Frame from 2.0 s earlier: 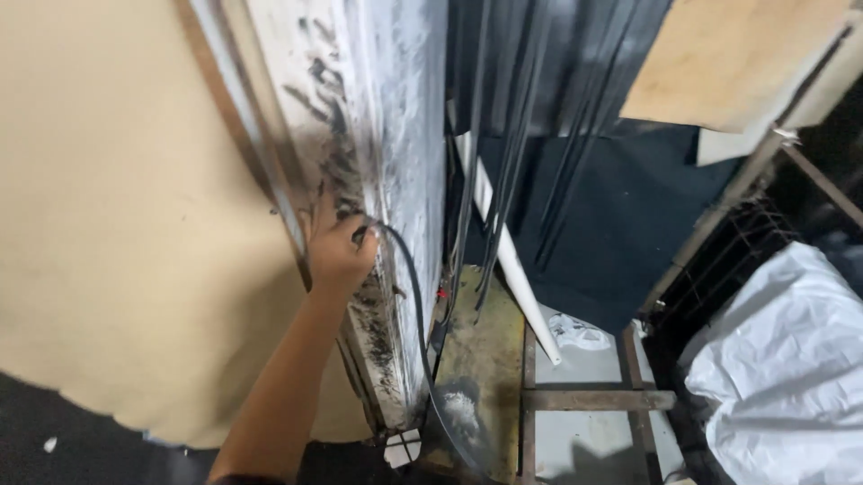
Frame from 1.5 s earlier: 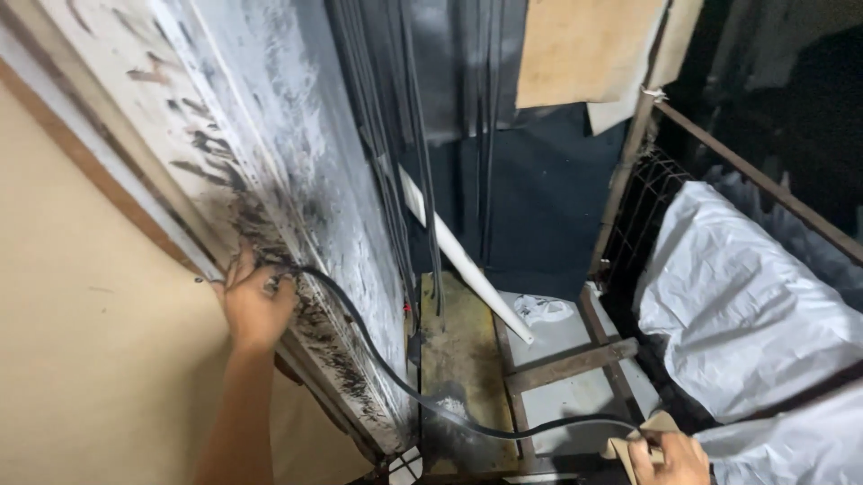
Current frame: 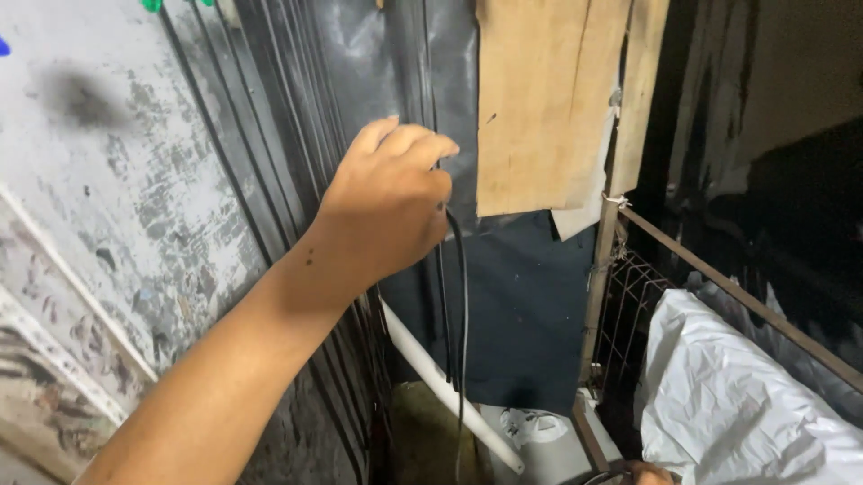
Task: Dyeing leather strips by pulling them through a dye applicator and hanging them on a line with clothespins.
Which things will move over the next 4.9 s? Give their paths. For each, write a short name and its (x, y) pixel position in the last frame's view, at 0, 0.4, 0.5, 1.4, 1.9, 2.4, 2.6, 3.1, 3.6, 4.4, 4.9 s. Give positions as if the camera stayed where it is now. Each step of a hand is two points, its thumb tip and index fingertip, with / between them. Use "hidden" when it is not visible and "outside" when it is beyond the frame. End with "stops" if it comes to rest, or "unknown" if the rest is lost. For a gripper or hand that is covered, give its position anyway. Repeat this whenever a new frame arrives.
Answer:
black leather strip: (462, 384) (449, 357) (452, 358) (518, 327) (538, 289) (513, 278) (483, 273) (440, 259) (372, 254) (347, 251) (335, 258)
left hand: (421, 203)/(422, 210) (436, 155)/(439, 139) (435, 147)/(440, 137) (535, 173)/(533, 152) (324, 74)/(234, 75) outside outside outside outside outside outside

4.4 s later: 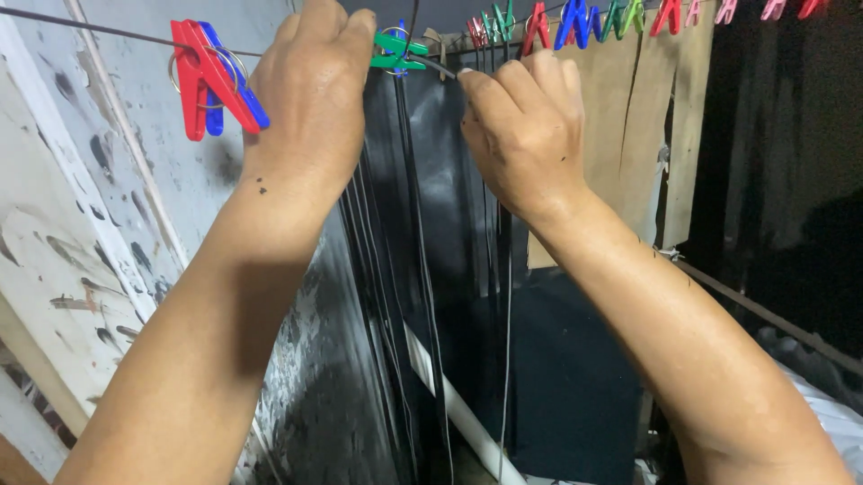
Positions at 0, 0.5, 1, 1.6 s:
black leather strip: (507, 283) (492, 290) (458, 295) (444, 289)
left hand: (344, 71)/(355, 35) (342, 83)/outside (361, 237)/(343, 166) (333, 377)/(321, 354)
right hand: (496, 82)/(468, 76) (475, 109)/(461, 96) (451, 140)/(438, 103) (445, 136)/(432, 95)

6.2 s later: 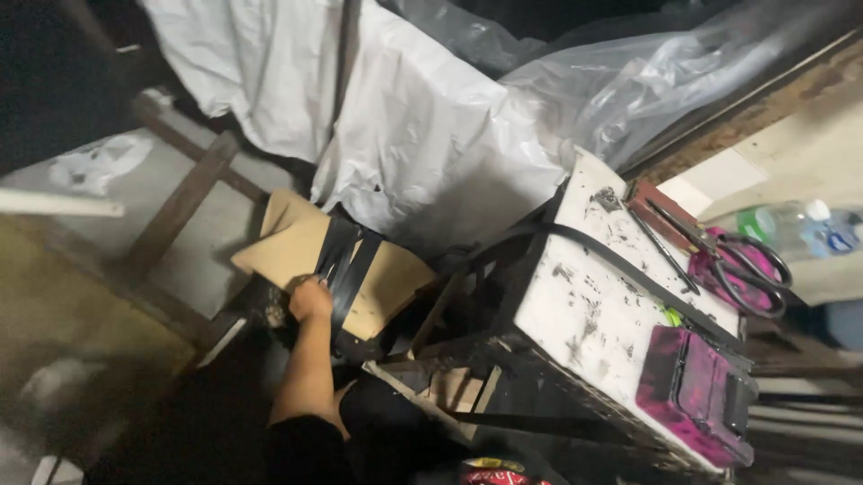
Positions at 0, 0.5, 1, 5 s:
black leather strip: (328, 263) (332, 309) (442, 455) hidden
left hand: (322, 282)/(320, 284) (323, 329)/(313, 326) (407, 425)/(409, 419) unknown

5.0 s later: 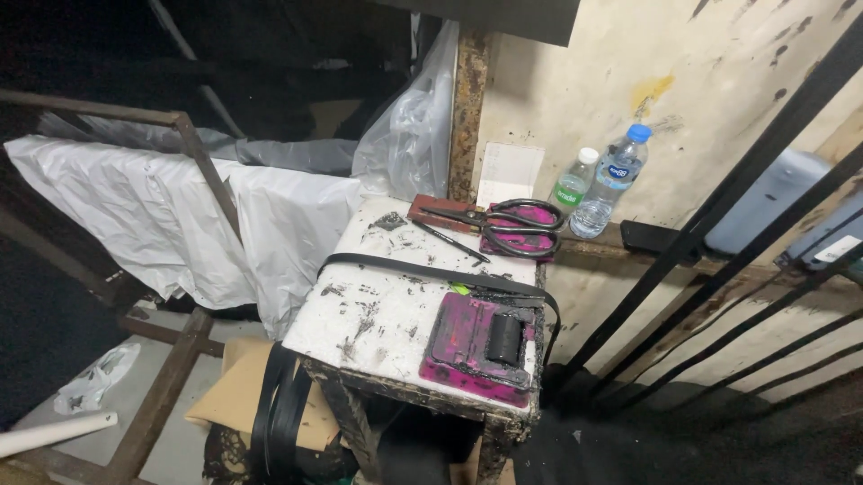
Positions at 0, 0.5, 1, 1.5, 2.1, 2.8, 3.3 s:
black leather strip: hidden hidden outside outside (472, 460) (421, 396) outside

